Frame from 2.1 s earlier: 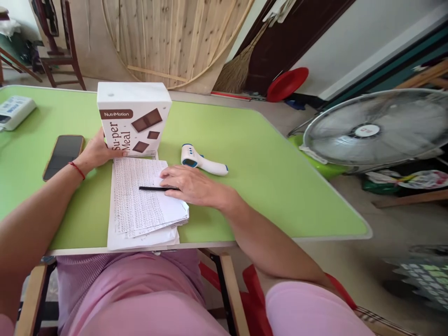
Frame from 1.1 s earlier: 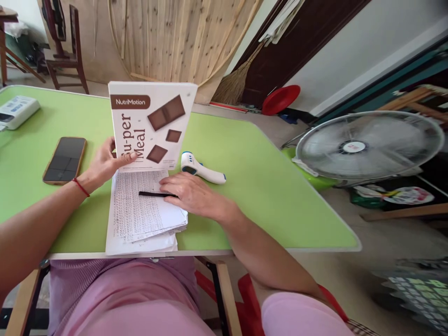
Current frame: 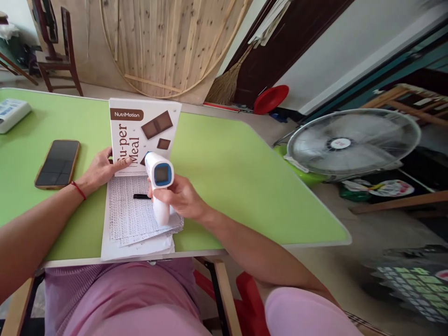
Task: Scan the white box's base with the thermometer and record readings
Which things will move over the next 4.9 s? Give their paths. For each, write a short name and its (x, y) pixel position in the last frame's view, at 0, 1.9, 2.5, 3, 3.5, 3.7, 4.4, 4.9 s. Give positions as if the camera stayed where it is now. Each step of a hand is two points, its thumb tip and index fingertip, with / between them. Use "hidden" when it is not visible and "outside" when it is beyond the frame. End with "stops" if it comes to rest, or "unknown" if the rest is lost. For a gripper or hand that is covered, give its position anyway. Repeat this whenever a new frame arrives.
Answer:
white and blue infrared thermometer: (160, 184) (160, 189) (201, 166) (198, 173) stops
black pen: (143, 196) (143, 196) (143, 196) (160, 197) (209, 160) (185, 167) (190, 173) (193, 174)
right hand: (151, 193)/(154, 189) (153, 199)/(158, 197) (200, 178)/(203, 174) (171, 202)/(174, 203) (184, 166)/(181, 165) (167, 175)/(167, 172) (167, 176)/(170, 173) (171, 171)/(173, 175)

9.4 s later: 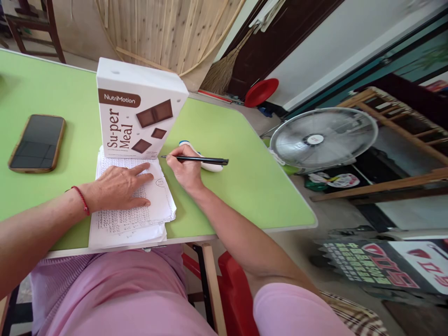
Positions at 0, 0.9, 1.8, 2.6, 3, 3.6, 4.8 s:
white Super Meal box: (139, 110) (136, 111) (143, 116) (144, 119) (148, 132) (147, 136) (146, 136)
white and blue infrared thermometer: (198, 157) (192, 154) (162, 174) (153, 177) (156, 194) (153, 198) (198, 168)
black pen: (196, 159) (137, 188) stops
left hand: (147, 201)/(150, 180) (128, 147)/(121, 123) (129, 149)/(121, 134) (129, 154)/(118, 135) (129, 167)/(131, 146) (129, 172)/(132, 148) (130, 173)/(137, 146)
right hand: (169, 157)/(170, 159) (190, 163)/(189, 145) (147, 181)/(147, 172) (140, 181)/(140, 178) (141, 199)/(141, 191) (138, 199)/(139, 195) (167, 180)/(160, 175)

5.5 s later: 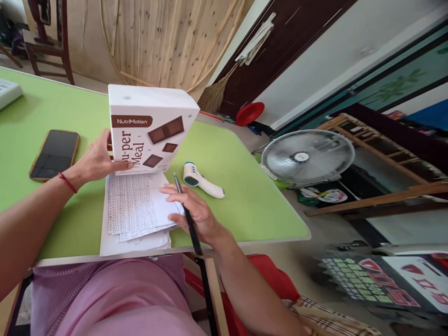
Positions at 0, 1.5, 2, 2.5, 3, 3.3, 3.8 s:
black pen: (188, 213) (160, 226) (164, 247) (165, 254) (180, 275) (219, 230) (195, 180)
stack of handwritten papers: (140, 212) (139, 198) (137, 217) (136, 222) stops
right hand: (166, 216)/(163, 204) (160, 217)/(145, 212) (158, 231)/(147, 229) (159, 236)/(147, 235) (155, 275)/(153, 252) (207, 220)/(183, 205) (169, 182)/(170, 181)

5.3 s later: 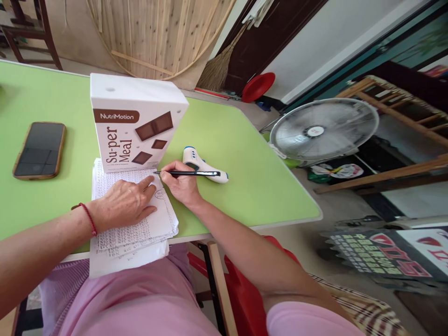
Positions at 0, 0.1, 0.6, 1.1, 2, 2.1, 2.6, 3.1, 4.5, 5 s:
white and blue infrared thermometer: (202, 165) (202, 165) (202, 165) (202, 165) (202, 165) (202, 165) (202, 165) (202, 165) (198, 162) (222, 151)
black pen: (188, 173) (188, 173) (189, 173) (189, 174) (190, 172) (191, 172) (191, 173) (190, 173) (155, 185) (155, 185)
right hand: (163, 171)/(163, 174) (162, 172)/(162, 175) (163, 172)/(164, 175) (164, 171)/(164, 175) (165, 172)/(166, 175) (166, 172)/(166, 175) (165, 171)/(165, 174) (164, 171)/(165, 174) (200, 174)/(197, 158) (205, 170)/(207, 157)

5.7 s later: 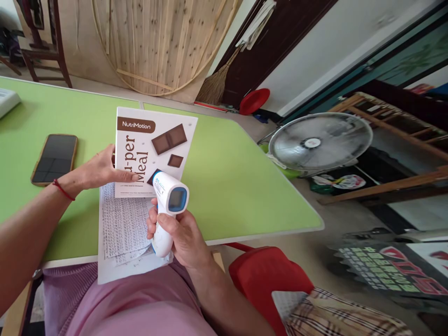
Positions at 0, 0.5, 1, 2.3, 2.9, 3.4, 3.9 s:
white Super Meal box: (153, 153) (152, 153) (153, 153) (156, 155) (147, 146) (140, 139) (140, 139)
white and blue infrared thermometer: (167, 209) (166, 208) (165, 208) (193, 178) (178, 179) stops
black pen: (160, 192) (160, 192) (160, 192) (160, 192) (160, 192) (159, 194) (235, 188)
right hand: (157, 214)/(152, 205) (155, 215)/(151, 208) (154, 214)/(150, 211) (189, 185)/(184, 172) (179, 186)/(172, 171) (174, 198)/(171, 194) (193, 185)/(195, 185)

